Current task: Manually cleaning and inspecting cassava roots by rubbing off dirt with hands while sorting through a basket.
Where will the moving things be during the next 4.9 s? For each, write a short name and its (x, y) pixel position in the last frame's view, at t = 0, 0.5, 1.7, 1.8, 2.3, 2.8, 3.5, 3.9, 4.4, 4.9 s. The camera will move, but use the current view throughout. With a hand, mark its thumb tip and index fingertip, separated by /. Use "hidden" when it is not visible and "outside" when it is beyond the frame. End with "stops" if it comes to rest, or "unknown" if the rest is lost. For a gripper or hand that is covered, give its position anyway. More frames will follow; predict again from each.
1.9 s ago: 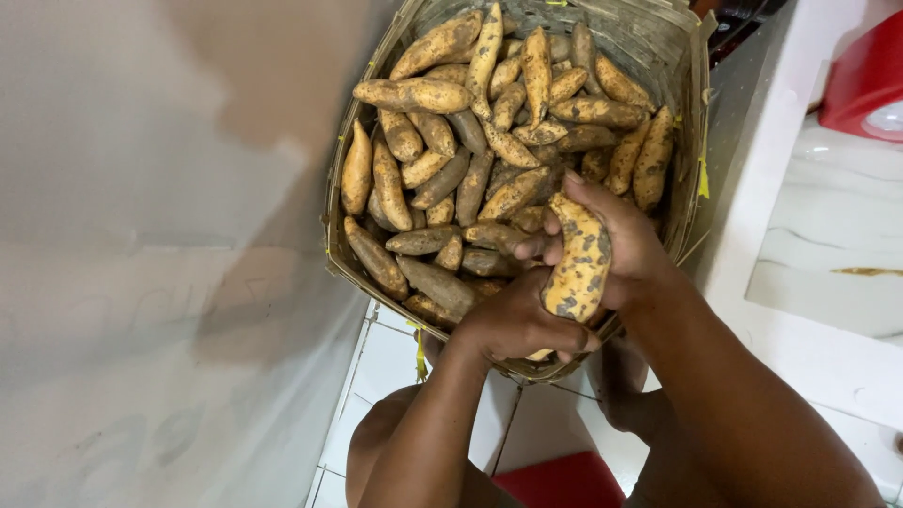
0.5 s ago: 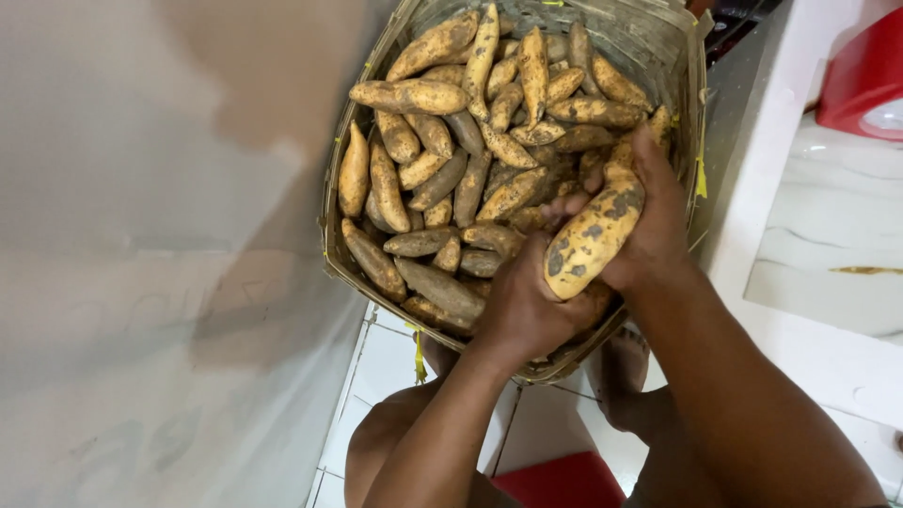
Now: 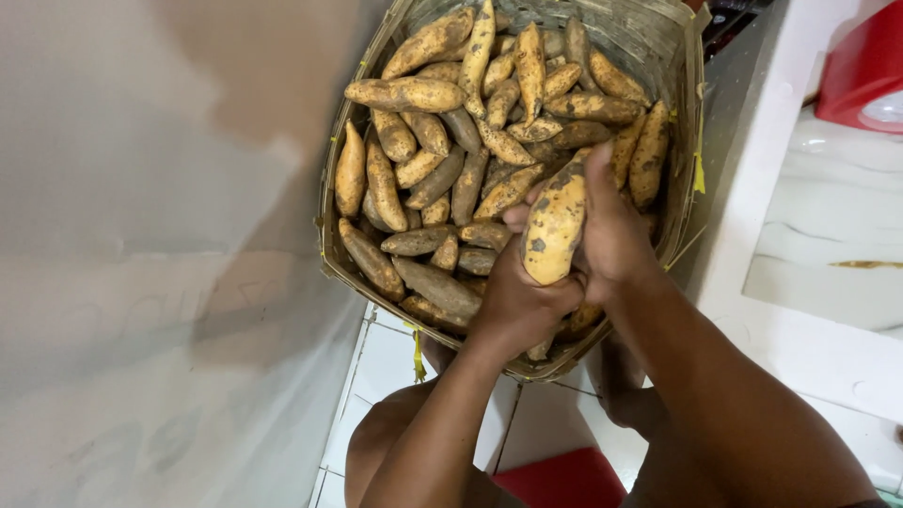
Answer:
large curved yellow tuber with dirt patches: (555, 233) (545, 225) (552, 238) (563, 253) (549, 246) (538, 239) (553, 230) (557, 230) (578, 259) (578, 252)
left hand: (573, 286)/(564, 250) (585, 275)/(539, 240) (562, 311)/(564, 279) (567, 311)/(559, 278) (573, 302)/(575, 268) (563, 301)/(561, 274) (560, 268)/(532, 223) (566, 275)/(538, 248) (584, 329)/(589, 291) (592, 319)/(592, 286)
right hand: (603, 155)/(529, 205) (510, 216)/(534, 230) (530, 229)/(521, 219) (555, 190)/(533, 223) (547, 220)/(527, 201) (560, 186)/(511, 216) (556, 170)/(527, 201) (540, 228)/(537, 182) (578, 273)/(535, 219) (583, 170)/(533, 194)

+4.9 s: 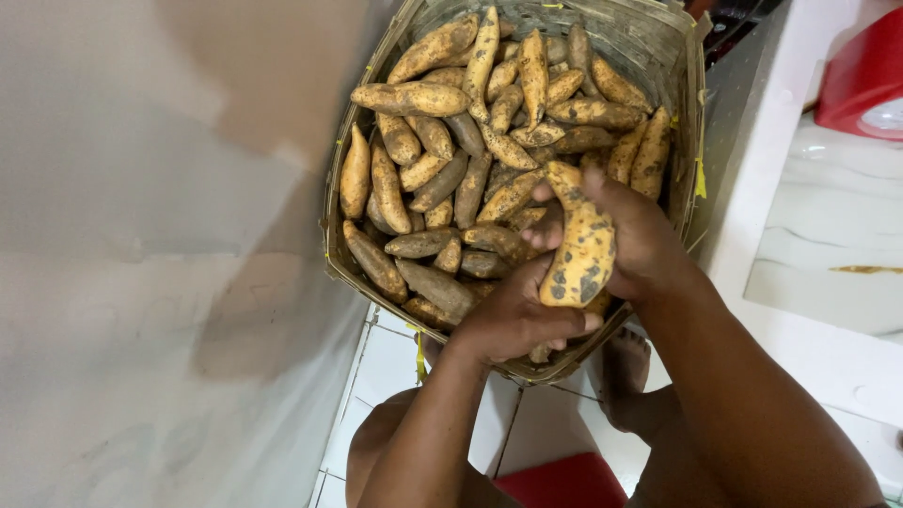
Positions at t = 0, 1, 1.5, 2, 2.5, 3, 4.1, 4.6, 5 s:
large curved yellow tuber with dirt patches: (581, 254) (566, 214) (571, 226) (588, 226) (562, 200) (467, 229) (556, 232) (590, 224) (595, 223)
left hand: (595, 320)/(595, 288) (570, 284)/(536, 254) (591, 300)/(578, 272) (598, 312)/(594, 285) (515, 222)/(495, 209) (455, 207)/(461, 191) (577, 270)/(549, 227) (510, 224)/(541, 223) (465, 216)/(553, 207)
right hand: (587, 173)/(537, 196) (533, 198)/(545, 188) (557, 200)/(538, 184) (603, 227)/(536, 196) (563, 187)/(568, 160) (536, 304)/(475, 226) (581, 165)/(544, 175) (612, 150)/(581, 169) (626, 151)/(591, 170)

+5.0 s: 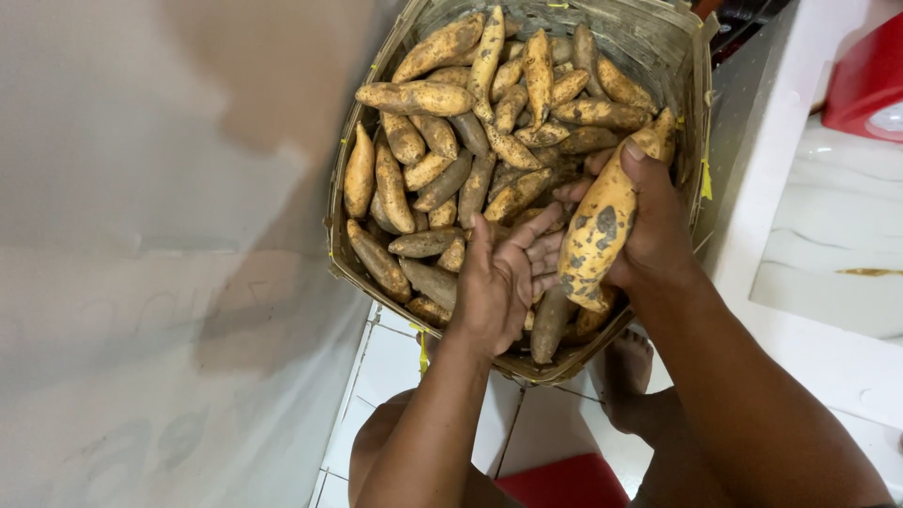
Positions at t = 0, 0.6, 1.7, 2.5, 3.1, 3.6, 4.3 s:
large curved yellow tuber with dirt patches: (601, 223) (558, 252) (569, 238) (573, 237) (551, 234) (549, 231) (561, 263)
left hand: (471, 216)/(558, 207) (446, 223)/(535, 189) (582, 285)/(558, 238) (576, 278)/(553, 230) (566, 286)/(541, 241) (574, 281)/(546, 262) (592, 297)/(595, 261)
right hand: (634, 151)/(597, 170) (538, 220)/(535, 208) (554, 201)/(547, 210) (588, 157)/(549, 198) (511, 261)/(518, 224) (514, 250)/(530, 193) (536, 270)/(523, 216)

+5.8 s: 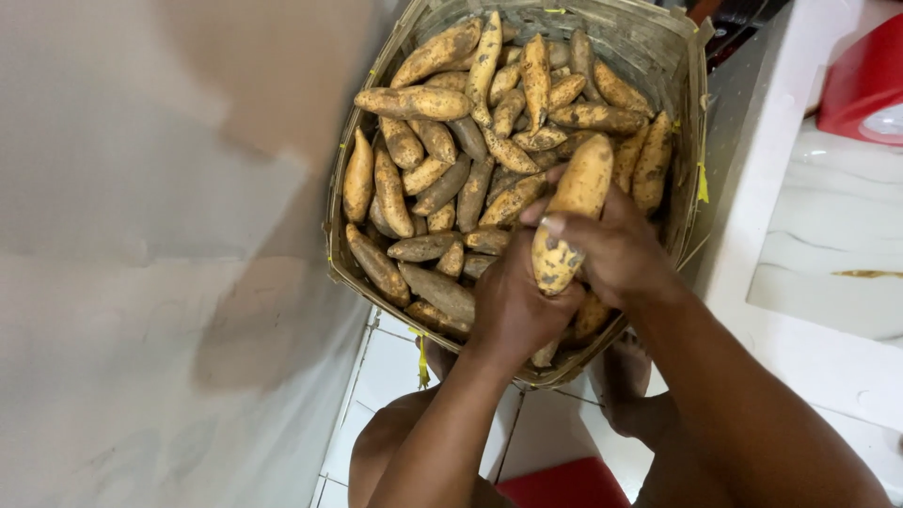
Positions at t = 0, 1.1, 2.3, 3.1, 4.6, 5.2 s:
large curved yellow tuber with dirt patches: (569, 229) (561, 227) (570, 232) (561, 224) (552, 235) (570, 241)
left hand: (577, 288)/(549, 248) (575, 295)/(524, 248) (578, 286)/(553, 249) (582, 280)/(556, 242) (589, 277)/(555, 270) (585, 295)/(552, 251)
right hand: (542, 222)/(544, 179) (518, 228)/(541, 215) (619, 158)/(548, 204) (521, 257)/(563, 171) (530, 227)/(543, 214) (544, 217)/(544, 208)

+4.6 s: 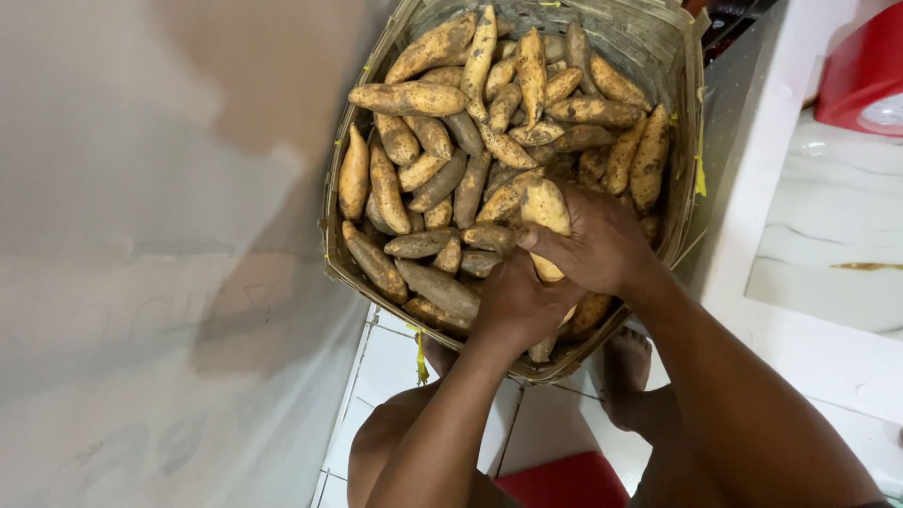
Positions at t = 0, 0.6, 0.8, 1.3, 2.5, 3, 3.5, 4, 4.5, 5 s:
large curved yellow tuber with dirt patches: (547, 234) (566, 239) (584, 260) (554, 240) (561, 268) (570, 247) (570, 244) (563, 241) (566, 230) (574, 273)
left hand: (585, 276)/(551, 269) (581, 294)/(548, 250) (596, 341)/(598, 303) (568, 274)/(537, 243) (579, 305)/(577, 271) (579, 281)/(552, 249) (573, 269)/(545, 247) (572, 277)/(544, 227) (564, 272)/(533, 252) (600, 318)/(585, 280)
right hand: (525, 226)/(539, 213) (539, 215)/(539, 207) (575, 223)/(552, 208) (527, 230)/(535, 198) (578, 179)/(536, 208) (611, 154)/(558, 210) (623, 158)/(550, 218) (553, 191)/(544, 204) (519, 212)/(545, 200) (540, 265)/(535, 241)

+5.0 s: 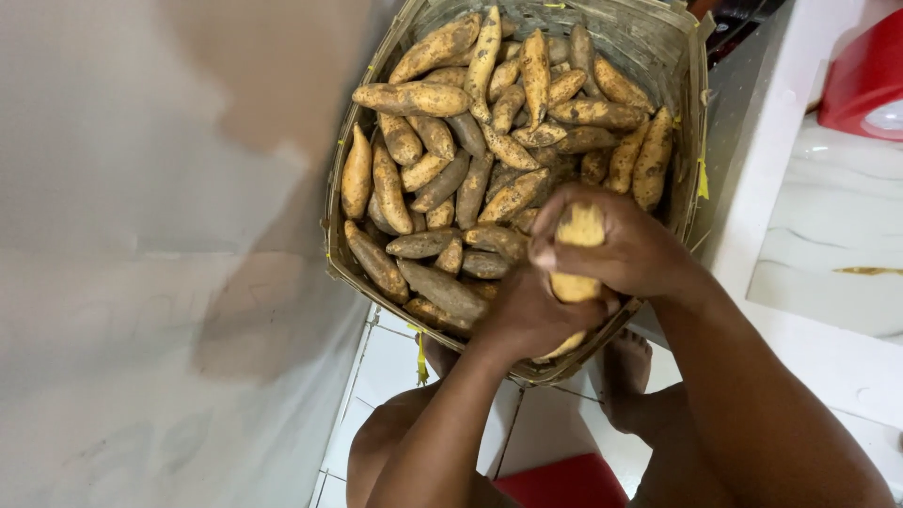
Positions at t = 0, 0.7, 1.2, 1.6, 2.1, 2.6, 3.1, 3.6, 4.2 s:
large curved yellow tuber with dirt patches: (576, 274) (562, 234) (575, 243) (580, 252) (546, 230) (580, 262) (552, 260) (556, 263) (549, 245)
left hand: (601, 319)/(586, 281) (570, 279)/(539, 245) (601, 299)/(577, 269) (586, 319)/(589, 276) (572, 297)/(556, 257) (587, 350)/(601, 312) (581, 300)/(577, 267) (587, 293)/(578, 265) (583, 306)/(571, 275)
right hand: (541, 266)/(537, 242) (535, 214)/(550, 196) (567, 185)/(552, 195) (563, 192)/(558, 200) (512, 264)/(537, 173) (580, 213)/(543, 213) (539, 241)/(529, 214) (523, 251)/(528, 214) (522, 257)/(524, 231)

